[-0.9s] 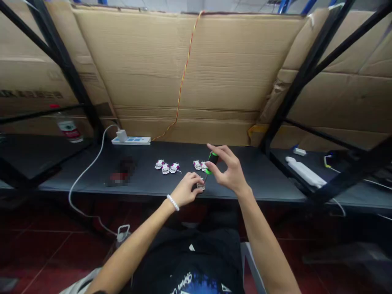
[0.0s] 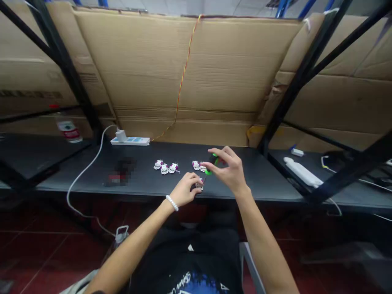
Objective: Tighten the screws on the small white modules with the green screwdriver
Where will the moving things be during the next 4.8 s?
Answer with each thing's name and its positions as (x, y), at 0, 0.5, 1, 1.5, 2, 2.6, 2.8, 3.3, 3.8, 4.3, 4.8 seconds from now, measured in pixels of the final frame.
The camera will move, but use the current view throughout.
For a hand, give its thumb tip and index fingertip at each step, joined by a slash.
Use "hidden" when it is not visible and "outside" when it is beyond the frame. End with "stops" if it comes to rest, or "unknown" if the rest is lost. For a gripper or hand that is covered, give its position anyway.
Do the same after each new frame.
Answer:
green and black screwdriver: (210, 166) (209, 166) (216, 163) (242, 165) (247, 168) (243, 170) (243, 170) (243, 169) (244, 169) (244, 169) (223, 189)
small white and pink module: (200, 185) (199, 185) (197, 186) (189, 167) stops
small white and pink module: (173, 168) (173, 168) (173, 168) (173, 168) (174, 169) (175, 184) (187, 183) (189, 181) (189, 181) (189, 181) hidden
tiny metal screw: hidden hidden hidden hidden hidden hidden hidden hidden hidden (177, 168) (203, 185)
left hand: (201, 189)/(203, 188) (201, 189)/(203, 188) (198, 189)/(201, 189) (189, 172)/(192, 167) (172, 168)/(177, 166) (174, 184)/(178, 180) (186, 183)/(189, 180) (177, 172)/(180, 173) (173, 173)/(177, 176) (174, 169)/(175, 169) (196, 187)/(202, 188)
right hand: (203, 162)/(206, 152) (207, 163)/(205, 152) (214, 159)/(216, 145) (244, 161)/(252, 149) (249, 163)/(257, 151) (245, 165)/(251, 153) (245, 165)/(251, 153) (245, 164)/(251, 153) (245, 165)/(251, 153) (249, 166)/(251, 153) (206, 183)/(205, 186)

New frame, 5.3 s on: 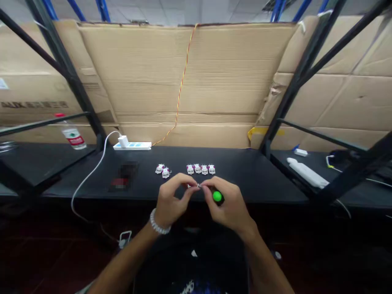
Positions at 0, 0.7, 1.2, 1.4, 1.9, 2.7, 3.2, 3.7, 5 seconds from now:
green and black screwdriver: (217, 197) (219, 186) (221, 185) (222, 186) (222, 186) (225, 182) (221, 174) (215, 168) (194, 166)
right hand: (204, 189)/(200, 191) (207, 180)/(204, 178) (210, 179)/(206, 180) (209, 180)/(207, 182) (210, 180)/(207, 182) (214, 181)/(209, 172) (221, 173)/(223, 158) (212, 167)/(218, 155) (190, 163)/(188, 150)

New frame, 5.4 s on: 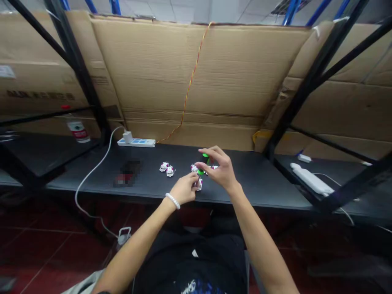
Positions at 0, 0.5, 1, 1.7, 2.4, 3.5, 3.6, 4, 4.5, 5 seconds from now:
right hand: (198, 163)/(198, 151) (205, 160)/(199, 146) (206, 162)/(201, 148) (206, 163)/(202, 150) (208, 162)/(205, 145) (208, 163)/(204, 144) (206, 162)/(203, 146) (206, 162)/(204, 149) (205, 163)/(204, 147) (209, 163)/(204, 144)

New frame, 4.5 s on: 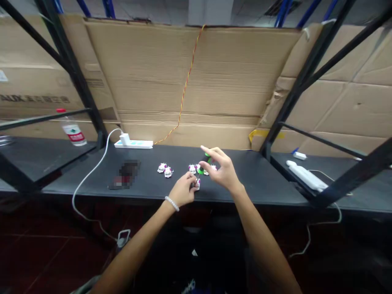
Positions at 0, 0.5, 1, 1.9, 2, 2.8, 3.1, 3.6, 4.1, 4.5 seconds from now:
right hand: (202, 163)/(200, 147) (205, 163)/(201, 144) (200, 165)/(199, 151) (204, 164)/(199, 147) (204, 164)/(198, 148) (201, 164)/(198, 152) (205, 162)/(199, 147) (201, 165)/(198, 153) stops

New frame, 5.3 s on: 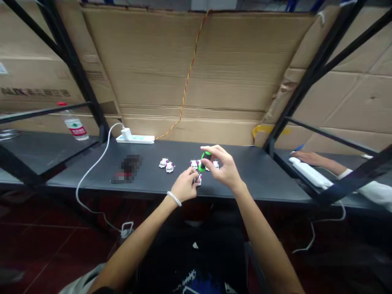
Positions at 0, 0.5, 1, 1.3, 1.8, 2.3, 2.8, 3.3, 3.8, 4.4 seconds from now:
green and black screwdriver: (205, 163) (204, 163) (202, 163) (202, 161) (201, 162) (201, 162) (204, 160) (217, 158) (243, 165) (242, 166)
left hand: (195, 183)/(198, 184) (195, 183)/(197, 184) (195, 184)/(198, 184) (195, 184)/(198, 184) (195, 184)/(197, 183) (195, 184)/(197, 184) (193, 185)/(199, 181) (194, 184)/(200, 180) (180, 171)/(184, 170) (183, 173)/(187, 175)
right hand: (203, 160)/(199, 150) (204, 160)/(201, 149) (199, 163)/(197, 149) (206, 158)/(199, 144) (203, 159)/(197, 147) (200, 161)/(198, 151) (201, 158)/(203, 145) (217, 153)/(221, 143) (247, 159)/(252, 150) (243, 161)/(248, 152)

